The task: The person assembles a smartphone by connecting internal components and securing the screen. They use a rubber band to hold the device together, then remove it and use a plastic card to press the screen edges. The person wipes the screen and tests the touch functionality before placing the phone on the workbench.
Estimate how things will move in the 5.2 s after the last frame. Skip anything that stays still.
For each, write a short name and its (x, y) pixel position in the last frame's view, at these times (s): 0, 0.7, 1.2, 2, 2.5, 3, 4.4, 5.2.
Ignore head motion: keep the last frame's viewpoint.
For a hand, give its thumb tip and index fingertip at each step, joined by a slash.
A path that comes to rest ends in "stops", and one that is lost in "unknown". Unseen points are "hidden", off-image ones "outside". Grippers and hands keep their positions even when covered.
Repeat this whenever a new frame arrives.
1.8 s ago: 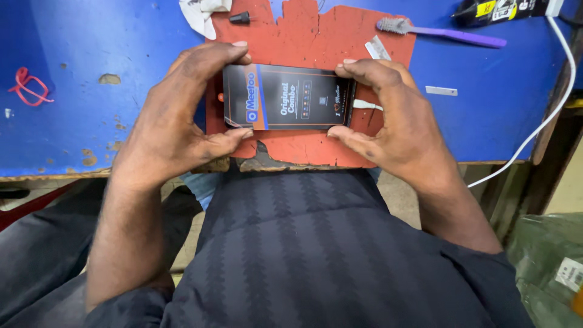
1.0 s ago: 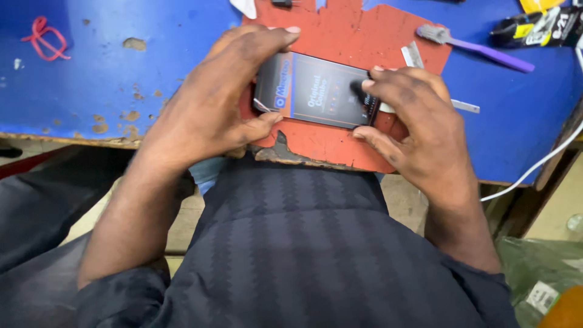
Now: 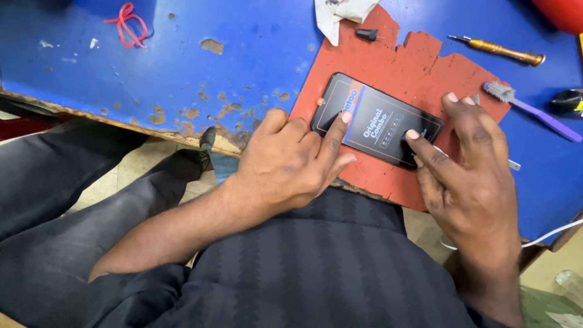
black smartphone with printed screen film: (376, 121) (373, 121) (376, 125) (381, 119) (384, 128) (394, 131) (393, 156) (372, 126)
crumpled white cloth: (341, 15) (341, 15) (376, 55) (428, 115) (438, 132) (436, 157) hidden (493, 18)
left hand: (348, 159)/(344, 113) (368, 170)/(387, 126) (365, 173)/(383, 129) (374, 172)/(392, 126) (375, 158)/(418, 122) (377, 160)/(428, 122) (385, 125)/(376, 121) unknown
right hand: (419, 161)/(412, 136) (424, 91)/(419, 67) unknown

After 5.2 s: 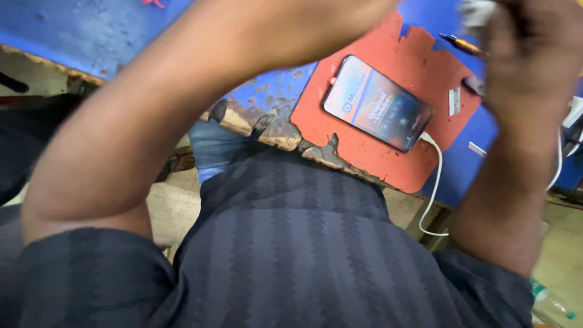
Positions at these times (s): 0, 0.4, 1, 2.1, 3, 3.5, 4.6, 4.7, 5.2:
black smartphone with printed screen film: (377, 103) (377, 103) (386, 111) (405, 72) (400, 58) (383, 64) (376, 70) (380, 55) (401, 88)
crumpled white cloth: (475, 14) (513, 39) stops
right hand: (505, 29)/(494, 24) (575, 92)/(578, 77) (409, 131)/(427, 110) (417, 119)/(435, 103) (409, 113)/(425, 103) (396, 120)/(400, 104) (396, 119)/(401, 96) (404, 115)/(407, 93) (425, 125)/(437, 110)

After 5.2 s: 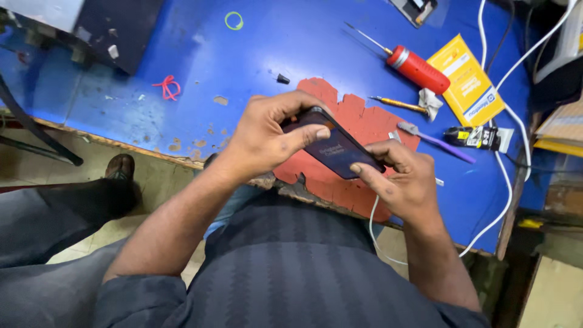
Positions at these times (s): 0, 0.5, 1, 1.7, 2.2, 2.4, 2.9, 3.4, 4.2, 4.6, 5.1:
black smartphone with printed screen film: (333, 146) (338, 155) (339, 155) (340, 147) (341, 146) (332, 141) (320, 147) (319, 149) (318, 150) (318, 152) (319, 144)
left hand: (322, 134)/(323, 117) (322, 140)/(320, 127) (320, 141)/(316, 125) (306, 137)/(311, 130) (314, 137)/(312, 122) (317, 128)/(316, 108) (314, 131)/(314, 113) (312, 131)/(315, 112) (313, 133)/(315, 115) (312, 135)/(316, 118) (308, 126)/(305, 115)
right hand: (358, 167)/(363, 156) (359, 167)/(358, 157) (359, 168)/(357, 154) (368, 160)/(367, 149) (367, 161)/(374, 151) (356, 161)/(361, 155) (341, 175)/(346, 135) (341, 176)/(348, 136) (339, 176)/(348, 136) (340, 178)/(349, 138) (320, 176)/(334, 141)

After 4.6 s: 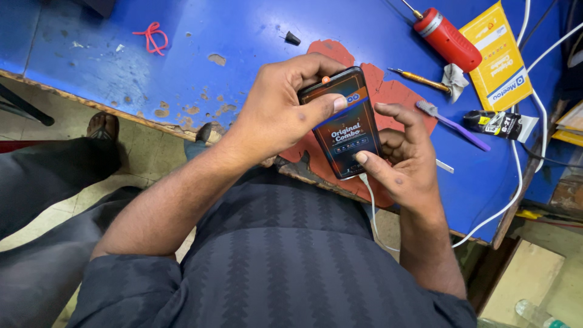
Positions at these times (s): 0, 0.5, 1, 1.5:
black smartphone with printed screen film: (342, 124) (344, 113) (357, 117) (371, 134)
left hand: (340, 103)/(348, 81) (333, 88)/(331, 72) (296, 57)/(296, 48) (265, 65)/(272, 52)
right hand: (361, 157)/(380, 110) (337, 152)/(365, 113) (359, 154)/(384, 107) (379, 167)/(410, 122)

